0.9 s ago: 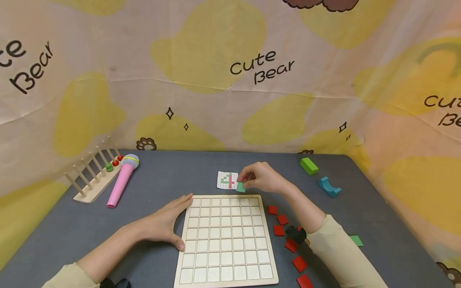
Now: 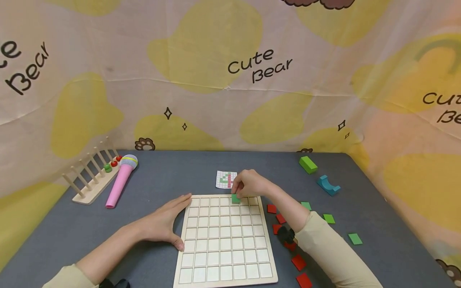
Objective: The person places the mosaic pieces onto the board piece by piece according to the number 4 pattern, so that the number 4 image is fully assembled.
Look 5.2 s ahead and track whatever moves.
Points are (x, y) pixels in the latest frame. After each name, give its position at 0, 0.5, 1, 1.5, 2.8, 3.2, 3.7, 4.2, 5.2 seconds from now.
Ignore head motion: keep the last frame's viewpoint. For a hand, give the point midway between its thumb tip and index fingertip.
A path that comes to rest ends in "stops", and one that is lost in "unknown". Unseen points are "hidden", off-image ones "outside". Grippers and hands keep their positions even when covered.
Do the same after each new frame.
right hand: (233, 197) (231, 199) (231, 200) (231, 200) (286, 193) (298, 201) (303, 205) (304, 207) (298, 204)

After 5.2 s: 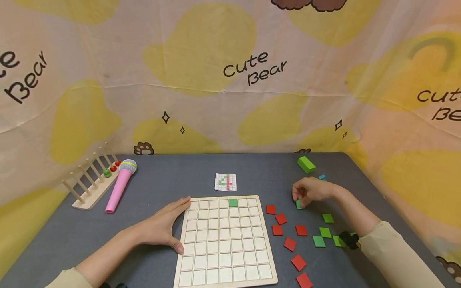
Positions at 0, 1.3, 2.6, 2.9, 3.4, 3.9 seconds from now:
green square tile: (300, 205) (246, 197) (223, 209) stops
right hand: (297, 204) (243, 196) (220, 206) (220, 208) stops

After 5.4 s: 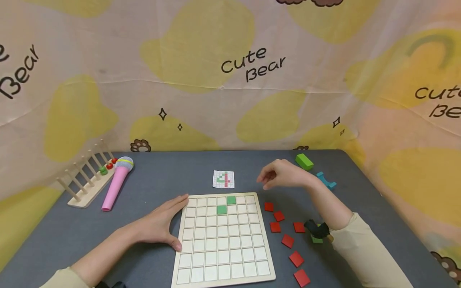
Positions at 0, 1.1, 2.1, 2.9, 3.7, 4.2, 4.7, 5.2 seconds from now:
lime green square tile: (325, 215) (325, 215) (321, 214) (304, 208) (257, 199) (232, 201) (214, 208) (211, 216)
right hand: (258, 187) (322, 214) (319, 217) (300, 208) (254, 197) (230, 199) (211, 207) (209, 211)

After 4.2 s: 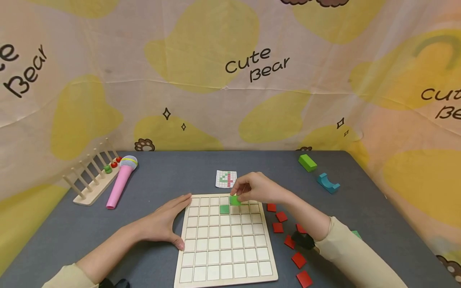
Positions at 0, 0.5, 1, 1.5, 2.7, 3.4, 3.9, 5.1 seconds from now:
lime green square tile: (235, 201) (217, 208) (213, 215) (214, 220) stops
right hand: (233, 199) (214, 207) (212, 211) (213, 216) (212, 218) (236, 194) (275, 192) (323, 226)

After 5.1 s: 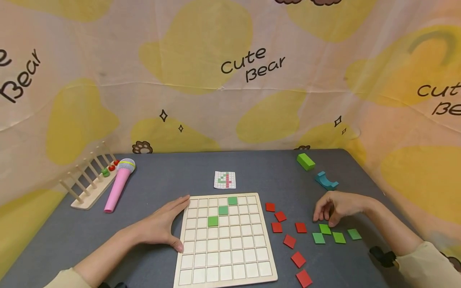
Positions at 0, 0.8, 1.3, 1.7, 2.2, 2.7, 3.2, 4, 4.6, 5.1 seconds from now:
lime green square tile: (325, 229) (323, 228) (319, 221) (308, 213) (279, 202) (254, 201) (223, 207) (198, 224) (201, 230) (201, 233)
right hand: (321, 225) (321, 229) (320, 222) (305, 213) (276, 203) (250, 201) (219, 207) (196, 221) (198, 227) (198, 231)

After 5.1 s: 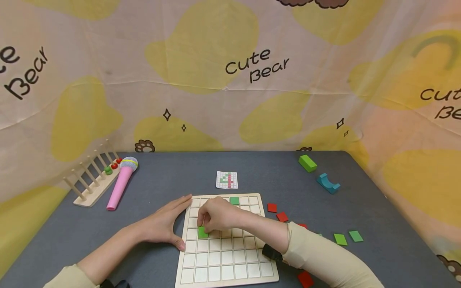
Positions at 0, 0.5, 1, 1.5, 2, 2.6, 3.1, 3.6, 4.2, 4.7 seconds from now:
green square tile: (319, 239) (319, 239) (319, 239) (319, 239) (319, 239) (319, 239) (319, 238) (320, 239) (312, 228) (288, 219)
right hand: (201, 230) (201, 230) (215, 210) (257, 190) (290, 202) (317, 234) (318, 240) (318, 239) (310, 227) (285, 219)

